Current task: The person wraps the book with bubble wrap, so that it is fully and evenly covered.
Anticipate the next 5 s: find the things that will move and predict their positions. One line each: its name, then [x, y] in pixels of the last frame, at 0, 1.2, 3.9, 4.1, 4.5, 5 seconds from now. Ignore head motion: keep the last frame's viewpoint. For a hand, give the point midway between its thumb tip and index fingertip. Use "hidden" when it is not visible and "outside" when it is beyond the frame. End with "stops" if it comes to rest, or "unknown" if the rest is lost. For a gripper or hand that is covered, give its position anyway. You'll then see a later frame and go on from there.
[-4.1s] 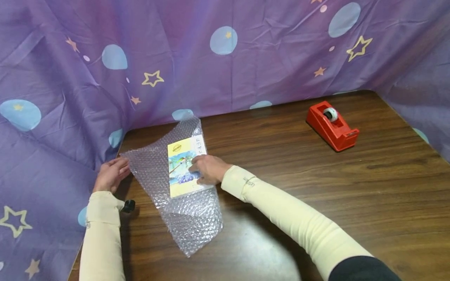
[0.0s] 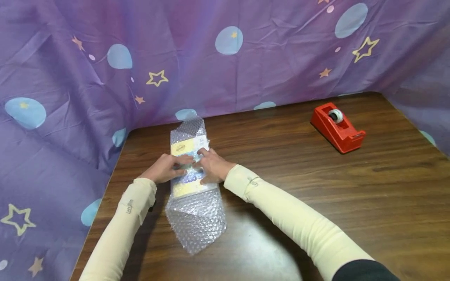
clear bubble wrap sheet: [193, 189] [193, 189] [192, 162] stops
left hand: [198, 166] [199, 167] [187, 161] [192, 160] [190, 167] [192, 166]
right hand: [204, 174] [213, 203] [220, 163] stops

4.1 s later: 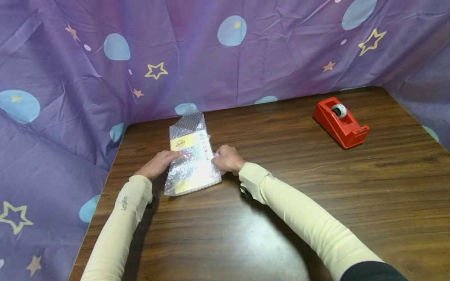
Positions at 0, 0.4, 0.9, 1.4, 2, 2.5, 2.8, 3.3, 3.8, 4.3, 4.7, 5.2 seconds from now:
clear bubble wrap sheet: [193, 158] [193, 158] [193, 157] [194, 158] [196, 156] [198, 157] [198, 156] [198, 159] [198, 165] stops
left hand: [192, 156] [191, 164] [192, 162] [196, 154] [196, 158] [199, 159] [200, 160] [201, 160] [201, 159] [197, 158] [201, 154] [203, 157]
right hand: [222, 162] [221, 161] [221, 161] [222, 158] [222, 140] [226, 128] [223, 127] [214, 130] [212, 140] [213, 145] [213, 149] [214, 149]

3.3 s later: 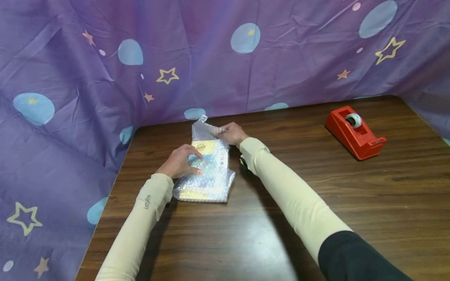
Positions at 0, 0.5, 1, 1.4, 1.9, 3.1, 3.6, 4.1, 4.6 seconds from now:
clear bubble wrap sheet: [206, 164] [207, 170] stops
right hand: [223, 135] [221, 146] [222, 151] [221, 154] [223, 155] [300, 130] [382, 123] [389, 136] [377, 140]

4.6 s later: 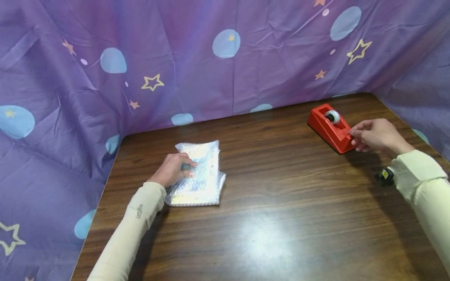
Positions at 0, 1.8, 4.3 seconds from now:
right hand: [353, 134] [366, 131] [374, 146]

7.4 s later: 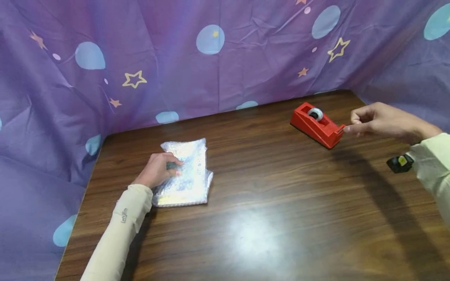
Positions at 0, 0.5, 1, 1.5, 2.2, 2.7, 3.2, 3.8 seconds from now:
piece of clear tape: [340, 133] [290, 144] [235, 153] [194, 160] [176, 163] [179, 163] [181, 163] hidden
right hand: [355, 130] [307, 136] [254, 145] [209, 156] [190, 164] [193, 160] [194, 158] unknown

